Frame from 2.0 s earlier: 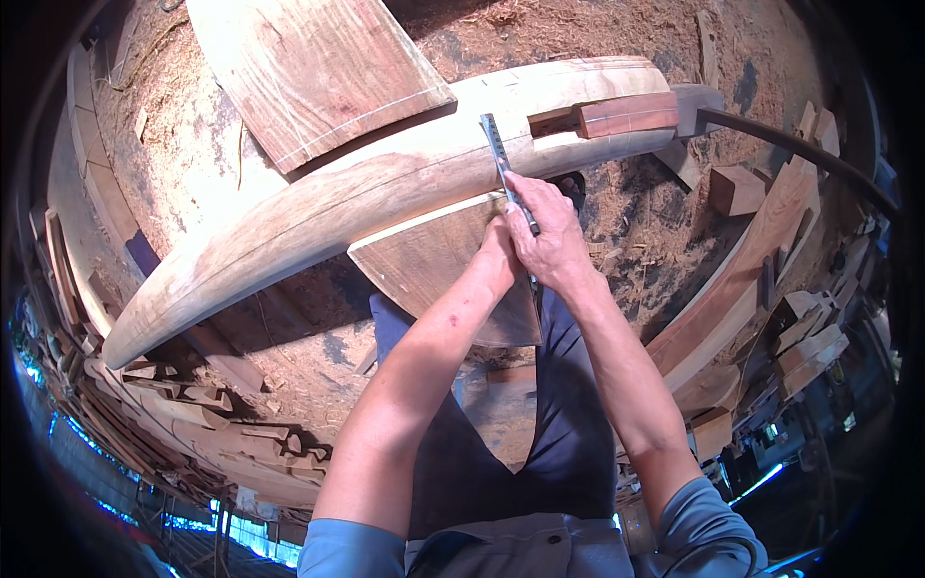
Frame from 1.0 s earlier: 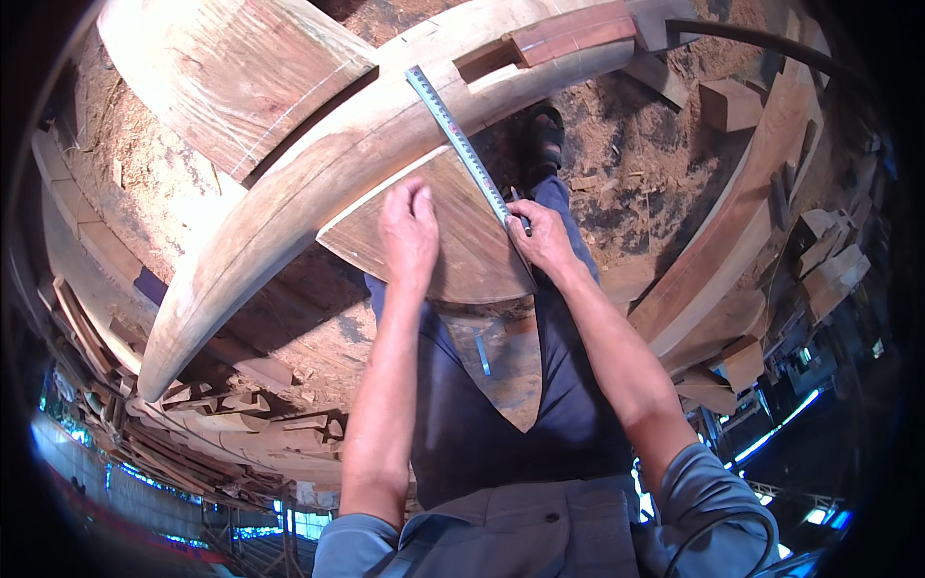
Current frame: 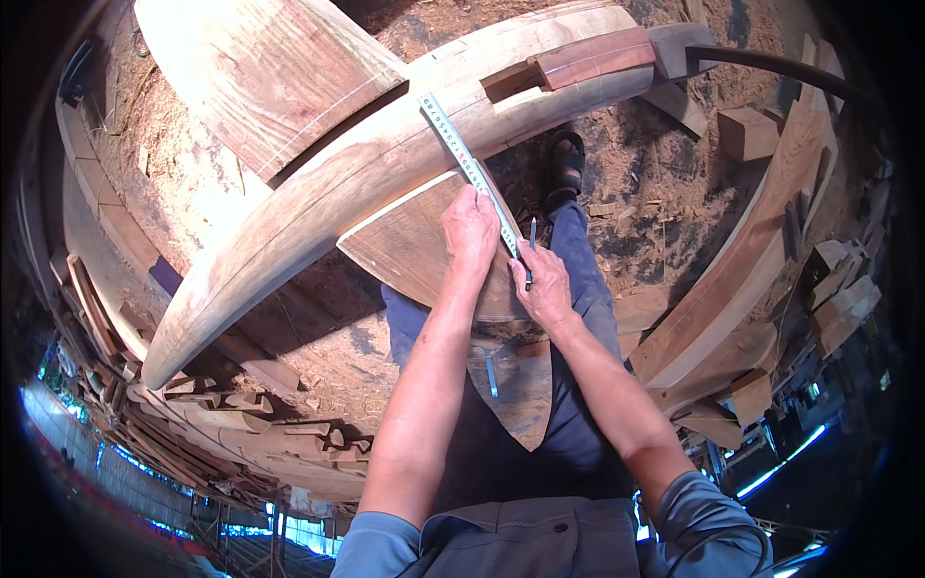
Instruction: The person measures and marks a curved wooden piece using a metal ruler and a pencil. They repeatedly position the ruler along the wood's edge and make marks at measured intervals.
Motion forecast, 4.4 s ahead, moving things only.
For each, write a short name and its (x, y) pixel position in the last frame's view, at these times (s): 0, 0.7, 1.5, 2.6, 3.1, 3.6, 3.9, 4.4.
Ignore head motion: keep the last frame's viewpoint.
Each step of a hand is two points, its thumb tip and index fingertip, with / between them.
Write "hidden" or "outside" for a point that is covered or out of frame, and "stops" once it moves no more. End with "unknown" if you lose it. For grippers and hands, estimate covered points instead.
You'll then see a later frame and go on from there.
metal ruler: (476, 176) (477, 173) (477, 173) (479, 174) (480, 175) (478, 175) (422, 179) (362, 153)
dark pencil: (530, 253) (534, 257) (538, 218) (486, 146) (562, 207) (586, 315) stops
left hand: (484, 189)/(482, 202) (484, 188)/(482, 202) (483, 194)/(483, 203) (484, 195)/(485, 203) (488, 189)/(487, 196) (485, 194)/(483, 205) (414, 223)/(416, 215) (339, 168)/(335, 160)
right hand: (517, 263)/(522, 241) (518, 264)/(524, 245) (531, 225)/(525, 200) (484, 142)/(472, 126) (556, 211)/(551, 193) (578, 325)/(587, 303) stops

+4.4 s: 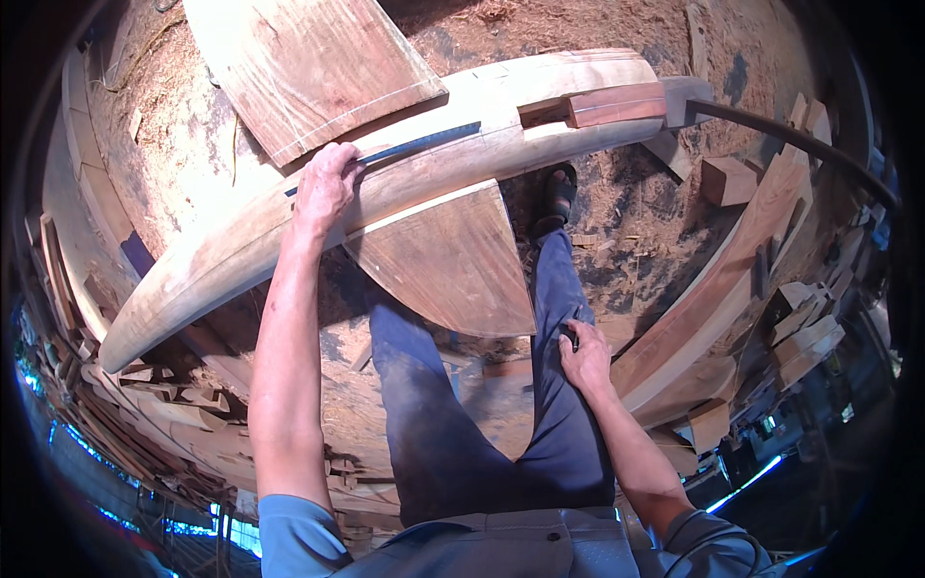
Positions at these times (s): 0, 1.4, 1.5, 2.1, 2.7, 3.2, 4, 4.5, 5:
metal ruler: (383, 155) (384, 161) (384, 161) (380, 157) (382, 154) (383, 151) (465, 166) (487, 166) (492, 166)
left hand: (357, 166)/(355, 157) (361, 173)/(350, 169) (361, 174)/(351, 170) (363, 171)/(351, 165) (357, 169)/(347, 166) (356, 168)/(345, 165) (440, 179)/(446, 170) (467, 170)/(473, 160) (470, 170)/(474, 160)

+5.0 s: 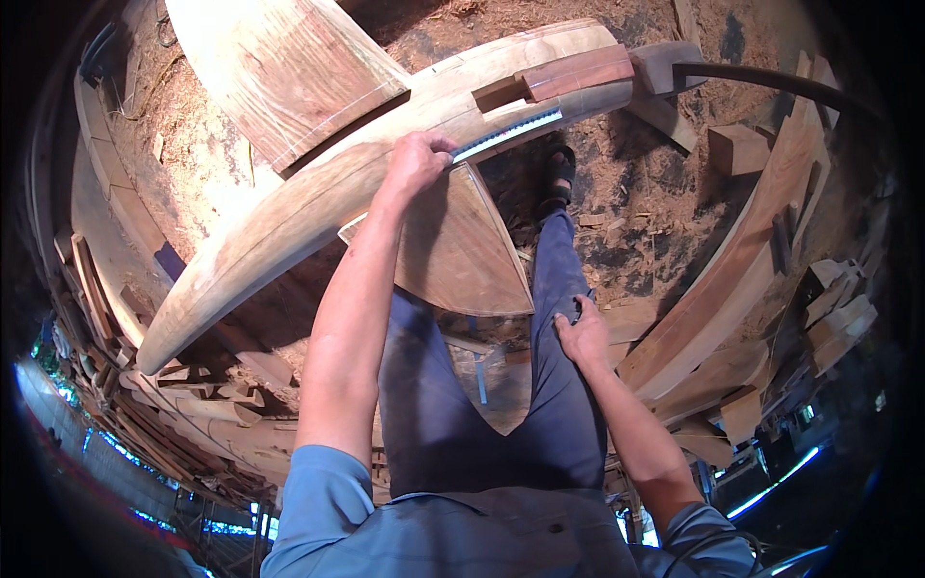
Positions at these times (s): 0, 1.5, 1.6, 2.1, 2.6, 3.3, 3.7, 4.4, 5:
metal ruler: (470, 150) (473, 150) (472, 149) (473, 143) (380, 157) (366, 153) stops
left hand: (448, 157)/(452, 147) (449, 160)/(455, 147) (449, 160)/(455, 148) (447, 150)/(451, 141) (348, 175)/(347, 169) (335, 173)/(334, 166) stops

